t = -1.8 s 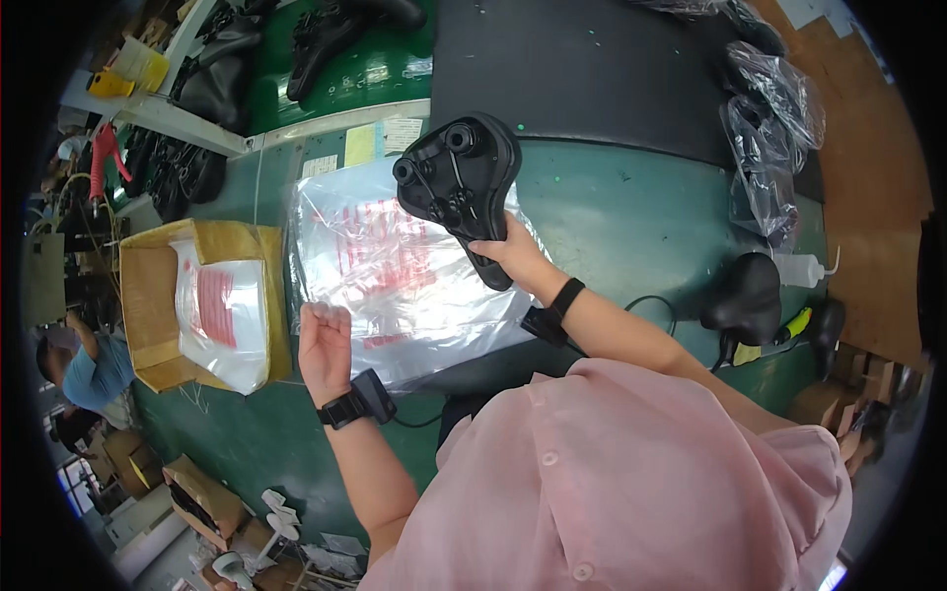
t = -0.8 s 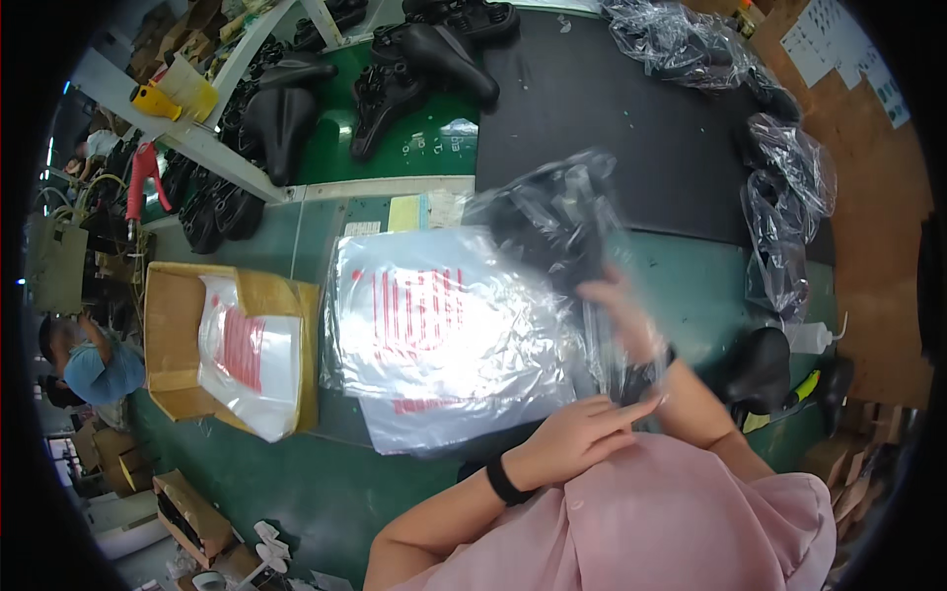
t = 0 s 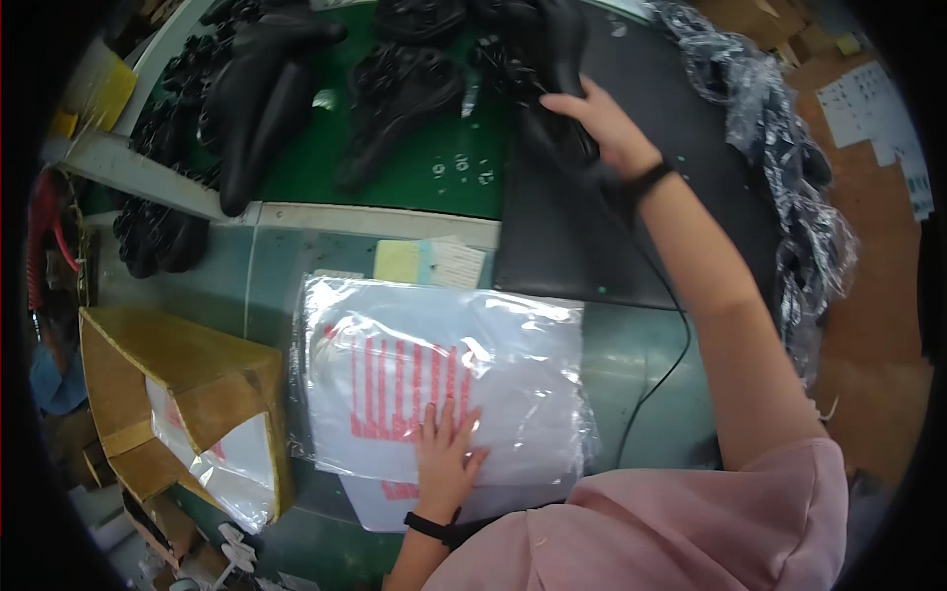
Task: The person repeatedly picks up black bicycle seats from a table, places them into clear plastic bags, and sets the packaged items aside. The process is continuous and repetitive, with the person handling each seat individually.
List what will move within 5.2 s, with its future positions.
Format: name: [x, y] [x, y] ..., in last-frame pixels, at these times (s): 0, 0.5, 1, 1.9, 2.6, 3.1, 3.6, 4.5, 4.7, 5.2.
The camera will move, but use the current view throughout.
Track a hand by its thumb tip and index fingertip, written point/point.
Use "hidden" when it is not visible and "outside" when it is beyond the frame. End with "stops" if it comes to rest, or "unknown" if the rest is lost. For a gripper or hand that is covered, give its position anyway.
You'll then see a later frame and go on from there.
black bicycle seat: [550, 59] [694, 419] [695, 452] [583, 444] [540, 517] [812, 303] hidden hidden hidden hidden
black bicycle seat: [397, 96] [397, 96] [397, 96] [397, 96] [397, 96] [397, 96] [406, 165] [717, 442] [687, 435] [576, 433]
clear plastic bag with red print: [441, 384] [438, 377] [430, 372] [430, 416] [515, 426] [771, 229] hidden hidden hidden hidden
clear plastic bag with red print: hidden hidden hidden hidden hidden [428, 385] [428, 385] [428, 386] [433, 391] [425, 422]
left hand: [483, 449]/[472, 410] [520, 408]/[513, 379] [527, 380]/[512, 381] [372, 471]/[380, 468] [554, 546]/[577, 532] [529, 481]/[522, 450] [458, 442]/[443, 402] [509, 416]/[502, 410] [501, 405]/[489, 411] [500, 428]/[498, 418]
right hand: [548, 104]/[548, 88] [659, 430]/[643, 410] [649, 441]/[640, 425] [560, 412]/[566, 361] [556, 494]/[542, 448] [755, 237]/[742, 224] [415, 138]/[435, 148] [681, 429]/[646, 420] [662, 428]/[662, 401] [563, 475]/[551, 431]

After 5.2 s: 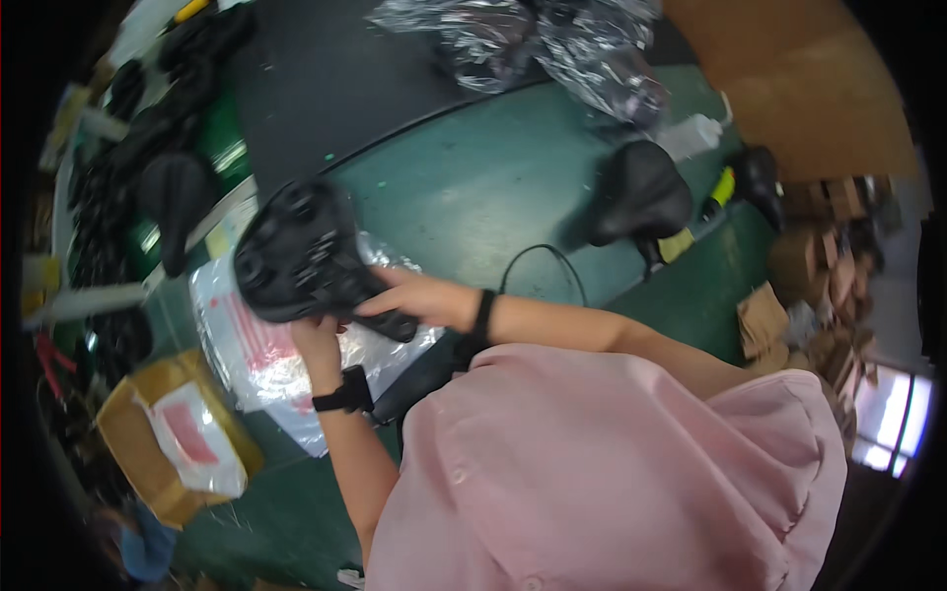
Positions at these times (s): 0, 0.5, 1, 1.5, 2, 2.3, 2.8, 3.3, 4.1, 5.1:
black bicycle seat: [308, 259] [313, 226] [328, 236] [290, 275] [298, 275] [329, 203] hidden hidden hidden hidden
black bicycle seat: [175, 199] [175, 199] [175, 199] [175, 199] [175, 199] [175, 199] [175, 199] [222, 147] [432, 183] [387, 220]
clear plastic bag with red print: [281, 332] [291, 317] [290, 318] [309, 327] [295, 252] [352, 214] hidden hidden hidden hidden
left hand: [335, 307]/[331, 301] [288, 324]/[293, 317] [283, 324]/[290, 315] [267, 344]/[274, 331] [337, 353]/[335, 335] [484, 322]/[487, 286] [402, 314]/[396, 308] [395, 306]/[393, 303] [355, 271]/[343, 275] [341, 326]/[344, 328]
right hand: [364, 309]/[348, 281] [348, 280]/[350, 260] [365, 278]/[364, 258] [397, 284]/[368, 241] [379, 300]/[377, 273] [407, 222]/[402, 193] [225, 218]/[230, 224] [206, 169]/[204, 185] [498, 198]/[496, 153] [426, 277]/[409, 264]

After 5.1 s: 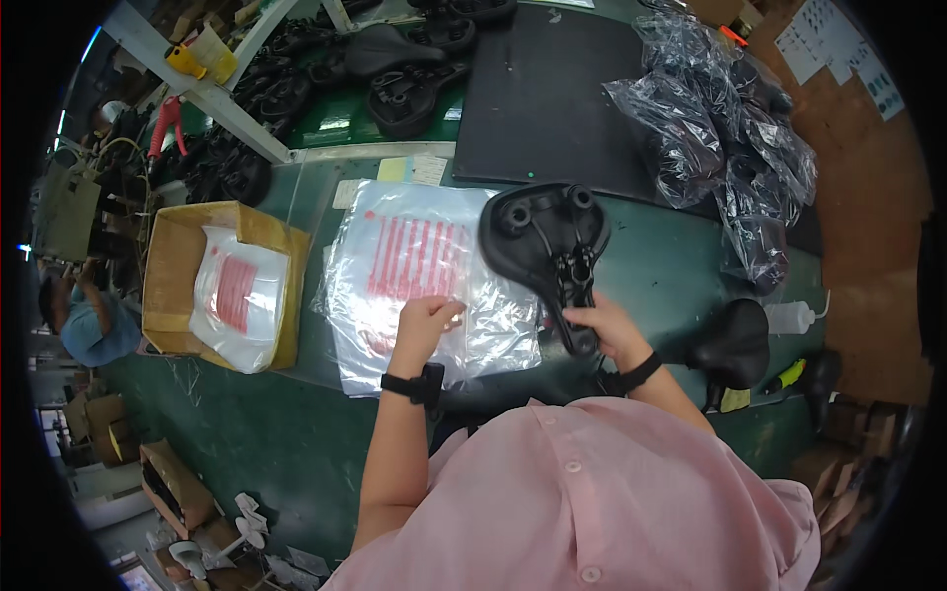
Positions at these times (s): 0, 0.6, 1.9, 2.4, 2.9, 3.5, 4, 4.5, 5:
black bicycle seat: [547, 251] [517, 241] [463, 319] [478, 302] [626, 162] hidden hidden hidden hidden
black bicycle seat: [388, 49] [388, 49] [388, 49] [388, 49] [388, 49] [414, 51] [439, 55] [566, 181] [562, 195]
clear plastic bag with red print: [422, 266] [426, 296] [463, 338] [490, 309] [621, 180] hidden hidden hidden hidden
clear plastic bag with red print: hidden hidden hidden [423, 250] [423, 250] [411, 256] [406, 252] [410, 267] [408, 268]
left hand: [462, 306]/[460, 310] [417, 302]/[418, 313] [399, 294]/[410, 303] [570, 375]/[581, 369] [550, 317]/[558, 276] [390, 304]/[382, 264] [477, 323]/[477, 290] [461, 321]/[455, 324] [448, 323]/[444, 330]
right hand: [563, 311]/[550, 294] [522, 297]/[524, 277] [525, 328]/[512, 303] [540, 335]/[535, 303] [641, 205]/[634, 192] [460, 79]/[451, 45] [480, 54]/[494, 69] [603, 256]/[561, 263] [568, 234]/[557, 237]

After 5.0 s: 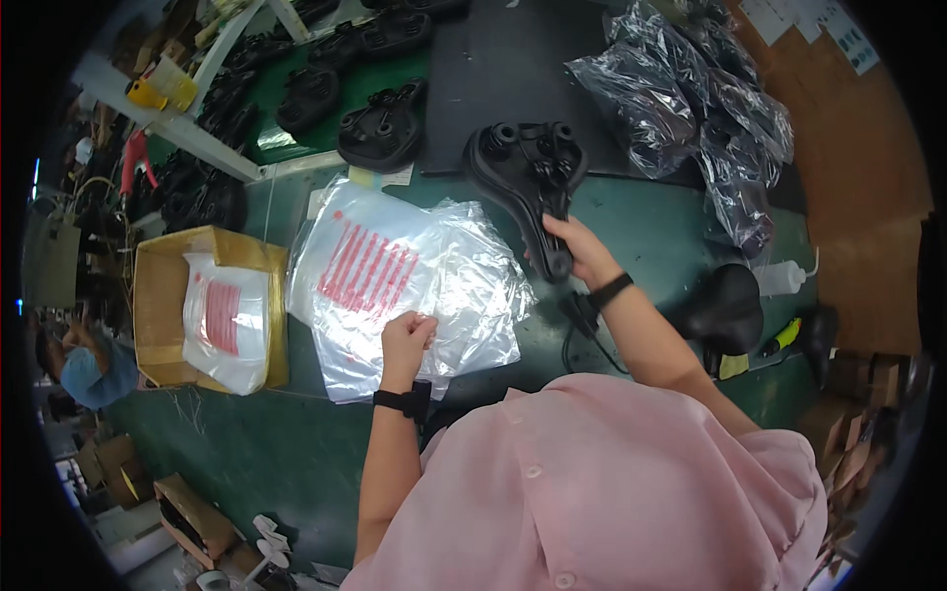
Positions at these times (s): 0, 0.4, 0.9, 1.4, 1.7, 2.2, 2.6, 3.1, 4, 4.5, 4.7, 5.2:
black bicycle seat: [528, 180] [436, 267] [464, 246] [421, 305] [434, 269] [614, 49] hidden hidden hidden hidden hidden hidden
black bicycle seat: [382, 129] [382, 129] [382, 129] [382, 129] [382, 129] [382, 129] [379, 137] [397, 156] [549, 223] [437, 254] [459, 243] [417, 298]
clear plastic bag with red print: [385, 273] [370, 276] [403, 317] [382, 295] [446, 275] [646, 63] hidden hidden hidden hidden hidden hidden
clear plastic bag with red print: hidden hidden hidden hidden [358, 259] [358, 259] [358, 259] [363, 256] [389, 283] [374, 280] [392, 298] [409, 317]
left hand: [433, 322]/[430, 330] [451, 303]/[453, 296] [368, 309]/[379, 303] [405, 316]/[409, 301] [556, 391]/[568, 372] [497, 340]/[489, 297] [456, 346]/[455, 317] [469, 320]/[457, 304] [448, 323]/[444, 326] [435, 315]/[438, 315] [341, 318]/[349, 320] [351, 293]/[361, 287]
right hand: [541, 219]/[531, 222] [467, 324]/[461, 286] [509, 303]/[511, 256] [485, 336]/[471, 298] [477, 323]/[482, 292] [649, 87]/[639, 82] [421, 101]/[396, 87] [453, 184]/[455, 194] [560, 268]/[556, 260] [457, 308]/[458, 290] [471, 299]/[475, 277] [495, 317]/[483, 279]

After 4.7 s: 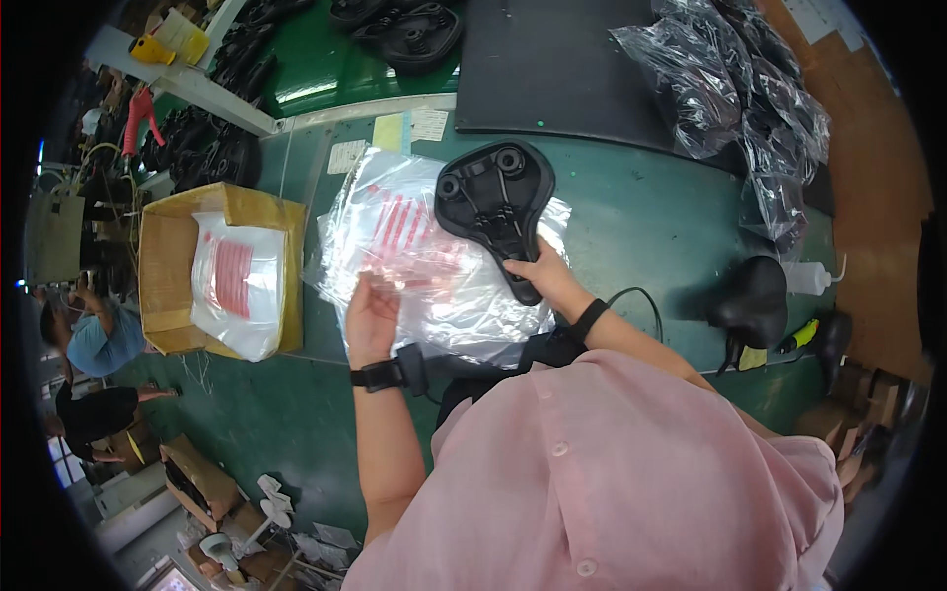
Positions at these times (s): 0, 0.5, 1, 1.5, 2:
black bicycle seat: [496, 204] [451, 260] [471, 205] [665, 18] hidden
clear plastic bag with red print: [422, 259] [440, 280] [474, 224] [679, 39] hidden
left hand: [365, 277]/[374, 280] [378, 252]/[388, 245] [563, 351]/[576, 333] [547, 314]/[544, 269] [521, 324]/[520, 317]
right hand: [505, 264]/[509, 241] [531, 286]/[524, 245] [505, 277]/[505, 258] [681, 59]/[662, 55] [412, 50]/[413, 69]

